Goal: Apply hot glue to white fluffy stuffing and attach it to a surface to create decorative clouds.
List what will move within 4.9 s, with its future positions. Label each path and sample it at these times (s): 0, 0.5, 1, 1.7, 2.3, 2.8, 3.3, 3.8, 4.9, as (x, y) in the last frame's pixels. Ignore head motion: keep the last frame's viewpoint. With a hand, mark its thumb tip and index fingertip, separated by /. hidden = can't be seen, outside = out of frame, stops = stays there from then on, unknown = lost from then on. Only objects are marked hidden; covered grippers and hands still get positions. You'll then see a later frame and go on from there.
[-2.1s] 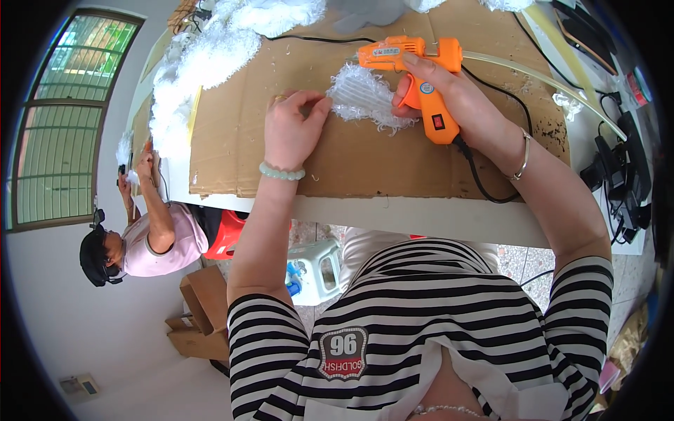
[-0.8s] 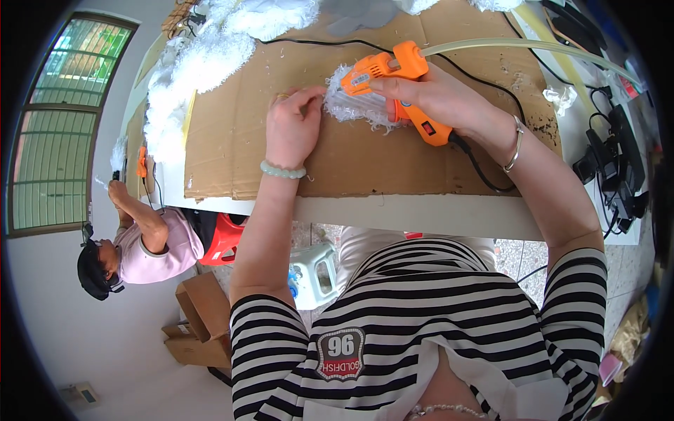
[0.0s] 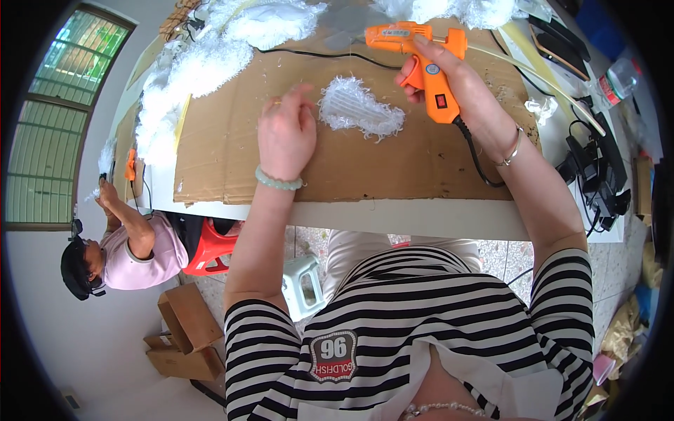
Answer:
orange hot glue gun: (427, 55) (433, 55) (433, 61) (436, 60) (429, 66) (427, 66) (425, 68) (425, 69) (432, 58)
left hand: (300, 110)/(314, 92) (312, 86)/(328, 69) (364, 125)/(361, 110) (346, 104)/(342, 82) (358, 155)/(348, 124) (316, 117)/(314, 112) (325, 129)/(316, 116) (335, 129)/(324, 118) (297, 77)/(303, 49)
right hand: (419, 37)/(408, 69) (429, 36)/(415, 65) (427, 39)/(408, 76) (433, 38)/(414, 73) (421, 45)/(404, 80) (417, 46)/(401, 82) (414, 49)/(400, 85) (417, 50)/(402, 85) (428, 37)/(415, 71)

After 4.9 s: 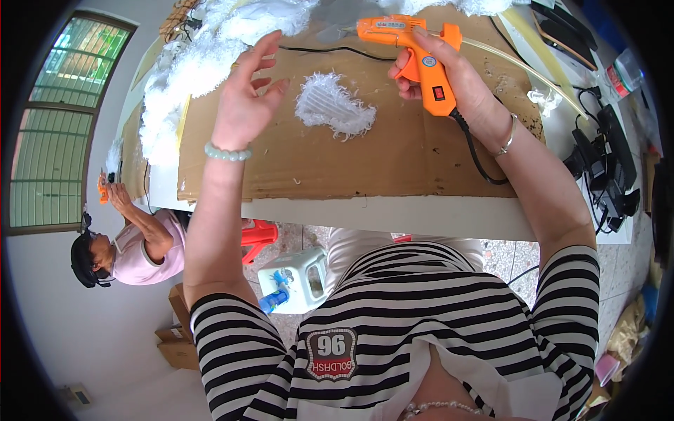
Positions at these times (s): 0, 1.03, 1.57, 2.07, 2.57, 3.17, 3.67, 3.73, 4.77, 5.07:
white fluffy fabric cutout: (332, 105) (318, 106) (195, 122) (191, 130) (192, 125) (188, 126) stops
left hand: (286, 76)/(289, 47) (306, 87)/(305, 68) (176, 133)/(174, 134) (184, 147)/(166, 145) (202, 132)/(187, 126) (186, 72)/(187, 73) (300, 36)/(293, 20) (306, 39)/(299, 24) (297, 47)/(286, 39) (273, 41)/(278, 46)

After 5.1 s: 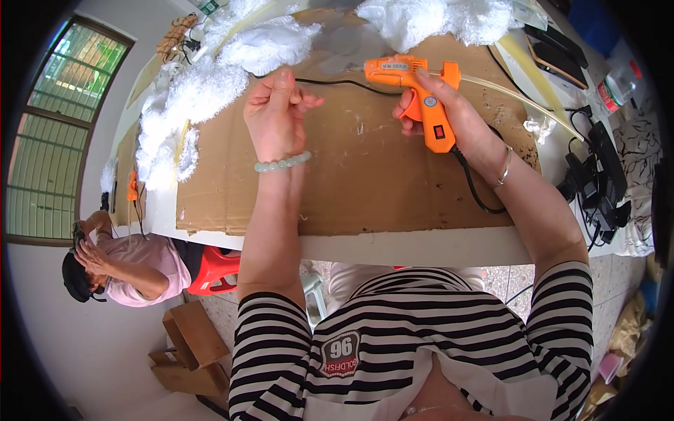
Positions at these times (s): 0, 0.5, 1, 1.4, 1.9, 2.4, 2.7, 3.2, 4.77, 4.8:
orange hot glue gun: (423, 89) (424, 90) (423, 89) (416, 89) (421, 92) (443, 73) (442, 75) (432, 74) stops
white fluffy fabric cutout: hidden hidden hidden (279, 42) (251, 69) (360, 171) (377, 170) stops
left hand: (283, 75)/(287, 80) (263, 68)/(262, 76) (258, 61)/(256, 45) (276, 43)/(276, 35) (208, 50)/(213, 47) (336, 174)/(333, 149) (303, 174)/(297, 156) (263, 129)/(260, 120) (316, 150)/(302, 148) (315, 150)/(302, 148)
right hand: (422, 66)/(407, 103) (422, 70)/(409, 105) (422, 68)/(407, 105) (412, 68)/(399, 104) (415, 71)/(400, 96) (441, 45)/(418, 59) (438, 46)/(416, 57) (428, 48)/(406, 63) (424, 52)/(406, 75) (424, 51)/(406, 75)

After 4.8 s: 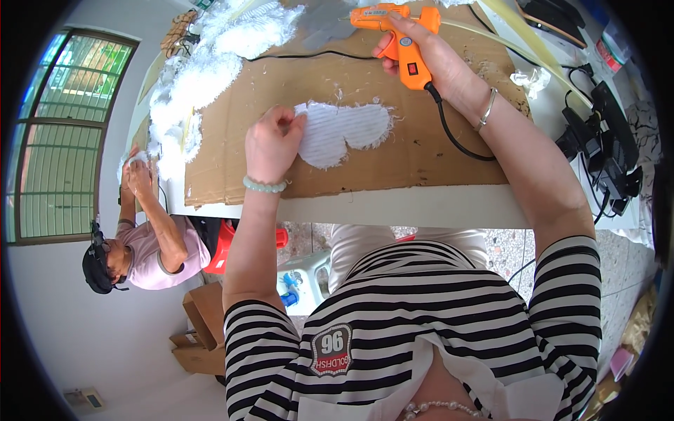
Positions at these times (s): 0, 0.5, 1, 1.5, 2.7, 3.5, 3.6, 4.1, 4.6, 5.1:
orange hot glue gun: (403, 34) (411, 31) (406, 33) (406, 35) (411, 37) (412, 47) stops
thin translucent gray sheet: hidden (322, 28) (331, 31) (332, 32) (305, 93) (328, 131) (331, 131) (338, 130) (338, 129) (333, 124)
left hand: (302, 121)/(290, 120) (294, 55)/(288, 48) (325, 54)/(320, 42) (333, 62)/(332, 43) (313, 103)/(321, 91) (328, 140)/(326, 115) (338, 145)/(337, 115) (338, 133)/(341, 112) (340, 138)/(344, 116) (321, 127)/(323, 98)

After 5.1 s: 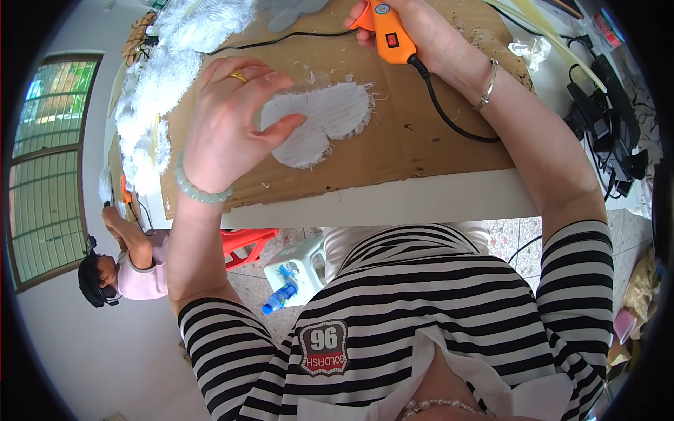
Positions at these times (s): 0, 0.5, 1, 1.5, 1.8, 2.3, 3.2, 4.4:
orange hot glue gun: (386, 18) (385, 16) (384, 17) (385, 15) (388, 9) (364, 28) (379, 82) (373, 72)
thin translucent gray sheet: (303, 114) (323, 112) (323, 114) (296, 111) stops
left hand: (290, 119)/(288, 86) (325, 125)/(321, 100) (327, 127)/(322, 103) (296, 115)/(289, 96) (249, 130)/(246, 124) (338, 186)/(326, 162) (346, 185)/(327, 149) (327, 180)/(311, 149)
right hand: outside outside/(348, 1) outside/(346, 1) outside outside/(352, 0) outside/(323, 29) (370, 72)/(366, 107) (363, 59)/(351, 97)

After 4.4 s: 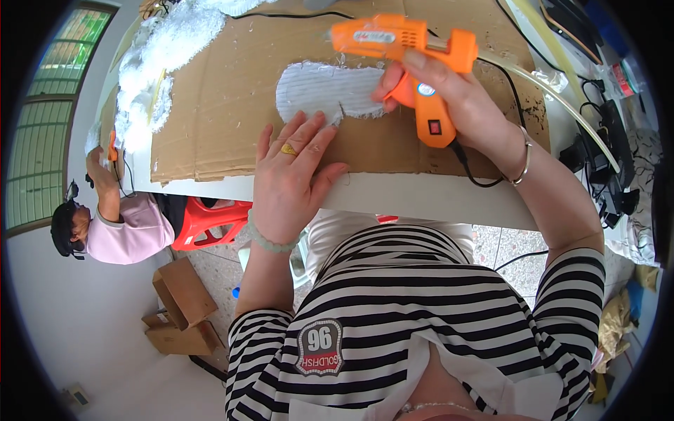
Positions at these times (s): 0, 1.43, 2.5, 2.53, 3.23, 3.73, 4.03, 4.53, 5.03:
orange hot glue gun: (417, 63) (416, 75) (378, 48) (368, 52) (337, 77) (374, 25) (379, 16) (374, 28) (383, 15)
left hand: (337, 163)/(328, 127) (343, 158)/(328, 117) (330, 161)/(321, 129) (334, 163)/(323, 131) (339, 163)/(321, 144) (339, 164)/(322, 145) (335, 164)/(320, 143) (326, 162)/(312, 133) (297, 130)/(297, 124)
right hand: (414, 48)/(386, 82) (406, 69)/(389, 90) (366, 30)/(339, 65) (352, 33)/(329, 68) (323, 58)/(316, 95) outside/(329, 30) outside/(344, 23) (356, 6)/(341, 36) (358, 3)/(362, 40)

